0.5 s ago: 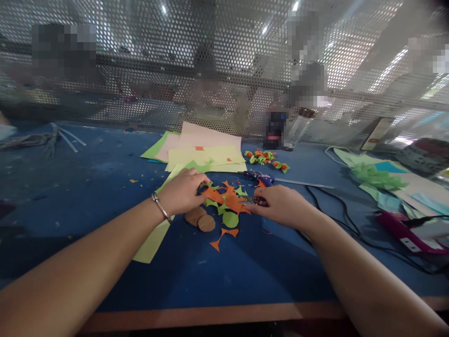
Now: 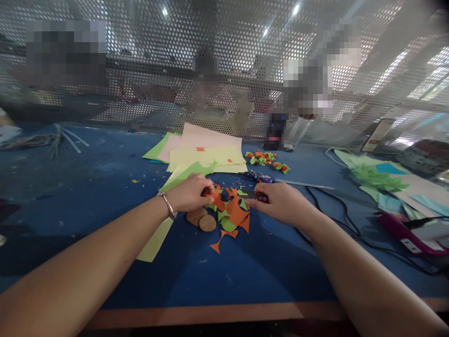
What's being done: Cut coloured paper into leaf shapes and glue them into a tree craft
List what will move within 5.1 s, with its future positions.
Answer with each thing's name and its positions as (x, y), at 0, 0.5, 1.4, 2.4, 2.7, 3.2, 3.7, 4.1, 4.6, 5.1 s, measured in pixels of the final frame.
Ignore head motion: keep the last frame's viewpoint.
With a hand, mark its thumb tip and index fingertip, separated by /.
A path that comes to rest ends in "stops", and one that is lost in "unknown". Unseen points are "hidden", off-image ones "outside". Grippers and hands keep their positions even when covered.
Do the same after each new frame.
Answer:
dark red thread snips: (260, 197) (264, 181) (252, 199) hidden hidden hidden hidden hidden hidden hidden
large jagged orange paper scrap: (236, 212) (237, 195) (227, 199) hidden hidden hidden hidden hidden hidden hidden
left hand: (213, 199)/(210, 197) (218, 184)/(218, 184) (209, 196)/(206, 196) (236, 200)/(228, 194) (236, 195)/(228, 192) (233, 195)/(226, 191) (234, 186)/(233, 191) (237, 193)/(234, 192) (237, 192)/(232, 193) (238, 193)/(231, 196)
right hand: (247, 200)/(262, 204) (251, 184)/(262, 189) (244, 204)/(257, 204) (243, 202)/(238, 200) (244, 199)/(236, 199) (240, 203)/(232, 204) (243, 196)/(241, 197) stops

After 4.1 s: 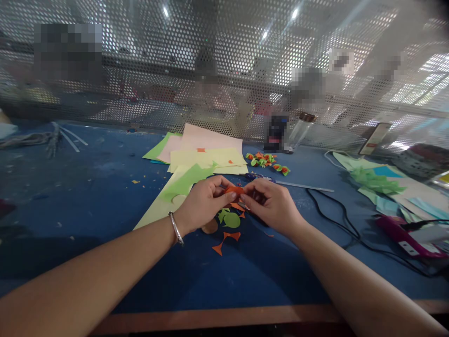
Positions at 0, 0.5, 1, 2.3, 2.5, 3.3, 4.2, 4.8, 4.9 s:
small orange paper circle: (234, 191) (234, 191) (234, 192) (233, 195) (234, 196) (235, 199) (236, 198) (234, 202) (234, 202)
left hand: (241, 195)/(237, 194) (240, 194)/(236, 195) (242, 195)/(234, 198) (241, 204)/(237, 200) (243, 201)/(235, 205) (234, 209)/(227, 211) (238, 199)/(230, 205) (233, 211)/(233, 213) (234, 212)/(232, 211)
right hand: (245, 197)/(245, 199) (243, 198)/(245, 199) (243, 197)/(244, 200) (241, 198)/(245, 203) (242, 198)/(245, 204) (242, 201)/(246, 209) (241, 205)/(248, 211) (243, 209)/(244, 212) (242, 207)/(244, 210)

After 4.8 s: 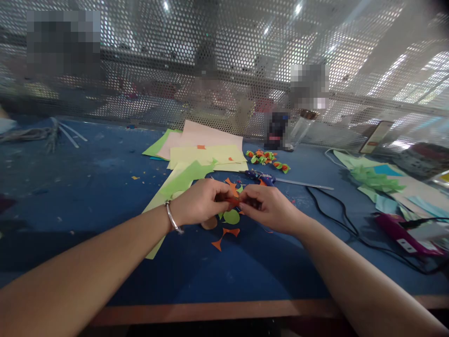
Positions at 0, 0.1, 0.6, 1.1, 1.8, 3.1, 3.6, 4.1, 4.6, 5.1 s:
small orange paper circle: (234, 198) (233, 198) (231, 193) (236, 189) (235, 191) (233, 197) stops
left hand: (233, 206)/(232, 209) (233, 208)/(232, 207) (239, 186)/(228, 188) (242, 189)/(241, 197) (246, 198)/(244, 202) (244, 190)/(240, 202) (243, 192)/(243, 205) (239, 199)/(241, 205) (236, 201)/(237, 208) (238, 204)/(235, 211)
right hand: (242, 205)/(243, 208) (242, 203)/(243, 206) (240, 200)/(234, 198) (244, 194)/(243, 195) (244, 194)/(242, 194) (242, 202)/(240, 204) (241, 201)/(244, 204) stops

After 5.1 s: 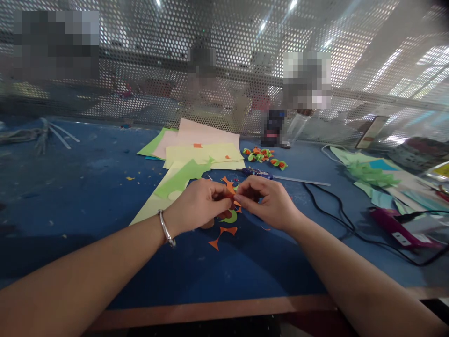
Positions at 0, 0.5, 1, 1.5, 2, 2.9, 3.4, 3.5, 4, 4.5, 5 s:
left hand: (234, 203)/(231, 210) (242, 208)/(235, 214) (239, 206)/(235, 213) (241, 205)/(236, 212) (233, 193)/(229, 199) (235, 198)/(231, 203) (232, 193)/(227, 200) (233, 194)/(227, 202) (230, 187)/(227, 196) (234, 194)/(231, 196) (236, 198)/(232, 201)
right hand: (236, 198)/(239, 200) (235, 200)/(242, 200) (236, 191)/(242, 202) (235, 196)/(238, 201) (238, 197)/(237, 201) (238, 199)/(237, 203) (238, 200)/(236, 202) (238, 201)/(236, 202) (236, 208)/(232, 204) (234, 201)/(234, 203) (230, 209)/(237, 202)

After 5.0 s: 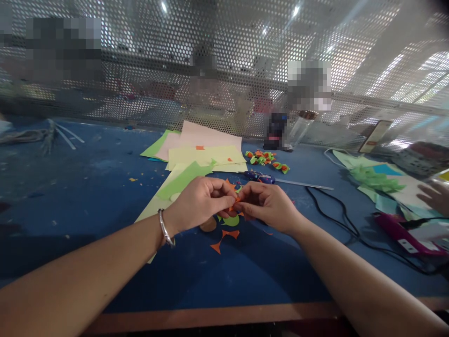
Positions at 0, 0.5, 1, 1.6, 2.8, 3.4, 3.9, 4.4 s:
left hand: (239, 201)/(235, 204) (235, 203)/(233, 197) (231, 204)/(236, 198) (236, 204)/(236, 204) (237, 207)/(232, 206) (237, 209)/(232, 207) (242, 216)/(235, 199) (244, 219)/(236, 202)
right hand: (233, 212)/(240, 205) (233, 207)/(243, 205) (238, 195)/(243, 205) (237, 196)/(242, 206) (235, 200)/(238, 210) (233, 206)/(238, 212) stops

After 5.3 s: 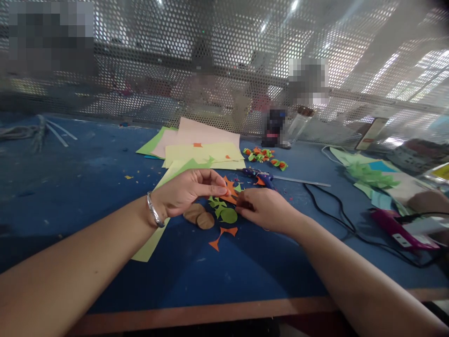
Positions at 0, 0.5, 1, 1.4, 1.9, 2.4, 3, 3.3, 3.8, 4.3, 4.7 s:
dark red thread snips: (243, 202) (240, 200) (241, 199) (238, 199) (237, 199) (243, 204) (253, 210) stops
small orange paper circle: (227, 190) (225, 192) (223, 187) (215, 177) (216, 178) (218, 179) (225, 180) stops
jagged green paper scrap: hidden hidden hidden hidden hidden hidden (268, 162) (278, 164) (281, 167) (279, 168) (270, 173)
left hand: (229, 192)/(222, 188) (229, 200)/(222, 196) (224, 188)/(217, 185) (216, 175)/(210, 173) (219, 176)/(213, 174) (220, 175)/(214, 175) (226, 180)/(219, 180) (227, 183)/(222, 183) (229, 184)/(220, 184) (229, 184)/(221, 184) (229, 180)/(220, 180)
right hand: (241, 207)/(243, 209) (246, 210)/(246, 212) (248, 216)/(252, 216) (247, 209)/(252, 211) (242, 216)/(247, 218) (226, 215)/(236, 218) (252, 171)/(252, 178) (260, 169)/(257, 174) (260, 172)/(258, 176) (258, 173)/(256, 180) (247, 181)/(245, 188)

